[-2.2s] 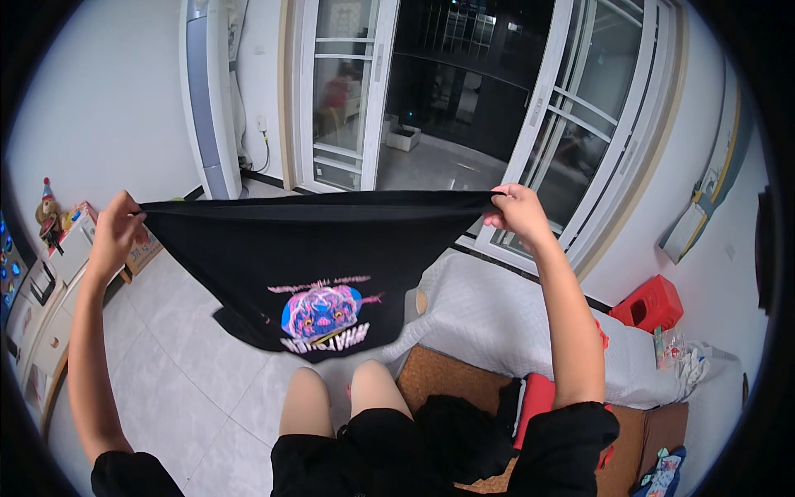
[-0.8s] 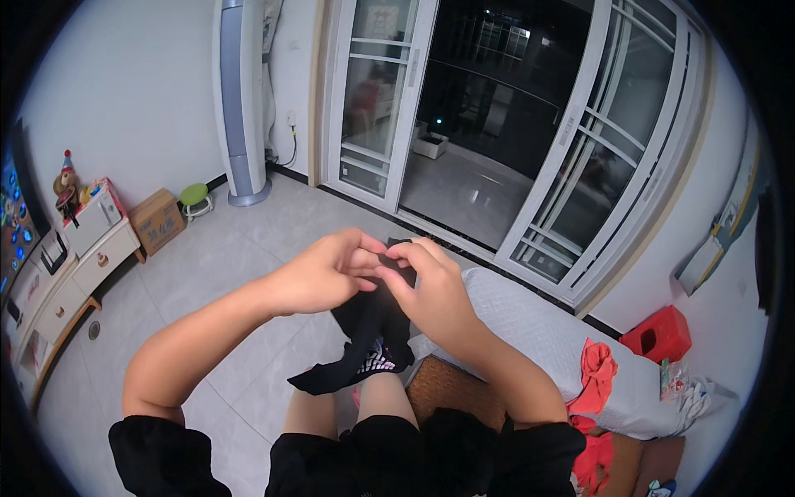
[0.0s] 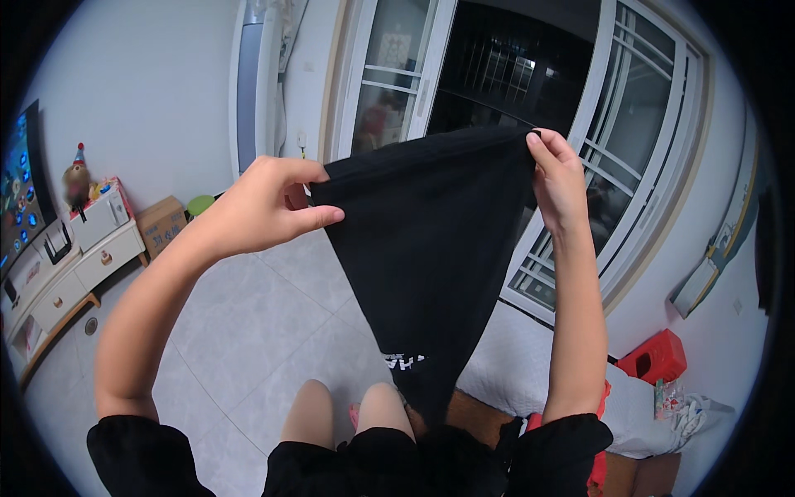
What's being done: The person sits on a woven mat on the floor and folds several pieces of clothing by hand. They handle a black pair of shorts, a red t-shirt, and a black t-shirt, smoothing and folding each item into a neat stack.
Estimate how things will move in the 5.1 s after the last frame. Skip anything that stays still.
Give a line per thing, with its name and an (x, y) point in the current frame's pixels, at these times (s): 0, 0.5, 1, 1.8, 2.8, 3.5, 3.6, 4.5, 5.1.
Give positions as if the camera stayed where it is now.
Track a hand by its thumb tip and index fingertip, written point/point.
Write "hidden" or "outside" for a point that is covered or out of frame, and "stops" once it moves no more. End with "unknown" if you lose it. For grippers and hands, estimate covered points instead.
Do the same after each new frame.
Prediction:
black printed t-shirt: (425, 267) (435, 282) (411, 272) (385, 246) (544, 389) (543, 363) (543, 359) (324, 330) (351, 413)
left hand: (332, 220)/(300, 207) (359, 294)/(355, 269) (323, 185)/(309, 172) (434, 78)/(428, 69) (423, 399)/(430, 387) (430, 424)/(428, 415) (425, 422)/(424, 413) (227, 307)/(226, 299) (321, 465)/(324, 458)
right hand: (529, 134)/(523, 130) (515, 155)/(513, 152) (521, 177)/(521, 171) (545, 175)/(531, 148) (699, 316)/(729, 313) (682, 273)/(694, 266) (679, 271)/(691, 263) (442, 278)/(440, 273) (433, 424)/(432, 409)

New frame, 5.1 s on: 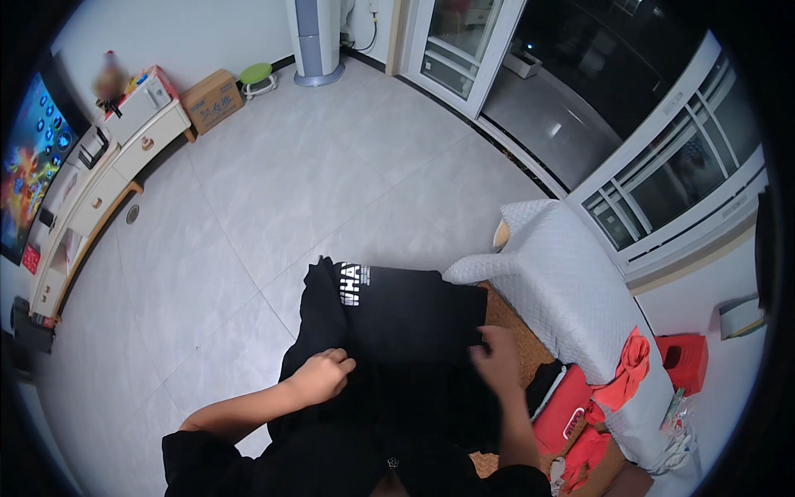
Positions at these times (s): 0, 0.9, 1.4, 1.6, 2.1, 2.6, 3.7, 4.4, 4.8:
black printed t-shirt: (391, 317) (372, 313) (374, 333) (369, 334) (362, 328) (345, 326) (340, 302) (364, 337) (368, 334)
left hand: (342, 375)/(347, 368) (306, 324)/(320, 330) (297, 386)/(287, 375) (296, 377)/(291, 361) (314, 368)/(312, 355) (313, 381)/(306, 380) (298, 318)/(294, 311) (297, 400)/(320, 384) (306, 398)/(335, 393)
right hand: (478, 351)/(483, 332) (365, 337)/(357, 325) (368, 396)/(358, 384) (335, 401)/(325, 370) (326, 359)/(326, 349) (319, 375)/(315, 363) (377, 303)/(377, 296) (319, 418)/(312, 414) (400, 369)/(378, 360)

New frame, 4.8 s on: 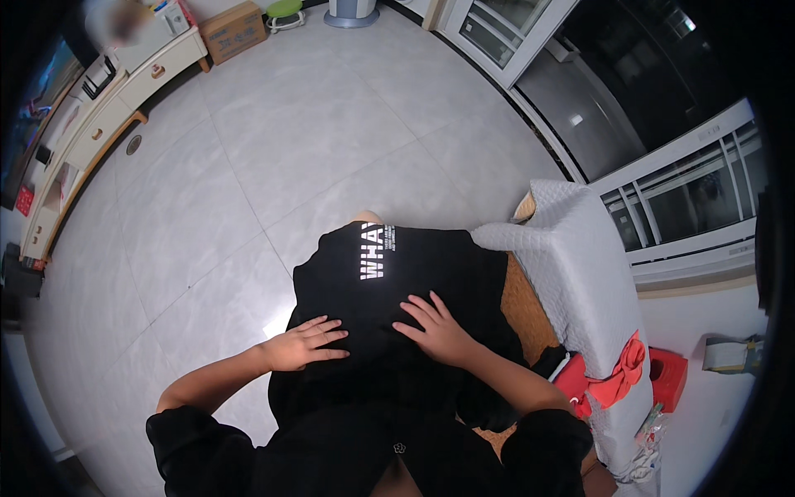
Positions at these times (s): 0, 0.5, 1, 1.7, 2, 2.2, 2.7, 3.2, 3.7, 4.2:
black printed t-shirt: (391, 292) (397, 289) (401, 273) (400, 268) (399, 267) (399, 269) (398, 270) (397, 273) (394, 271) (469, 209)
left hand: (313, 357)/(348, 354) (319, 348)/(342, 333) (313, 276)/(327, 288) (316, 273)/(316, 256) (322, 266)/(321, 267) (312, 263)/(313, 265) (310, 283)/(316, 286) (298, 282)/(294, 289) (301, 273)/(310, 267) (404, 245)/(413, 229)
right hand: (420, 334)/(399, 322) (409, 345)/(405, 341) (397, 305)/(389, 299) (394, 277)/(396, 277) (390, 271)/(392, 277) (391, 268)/(395, 273) (391, 283)/(395, 290) (395, 284)/(402, 279) (321, 305)/(328, 273) (524, 186)/(488, 192)

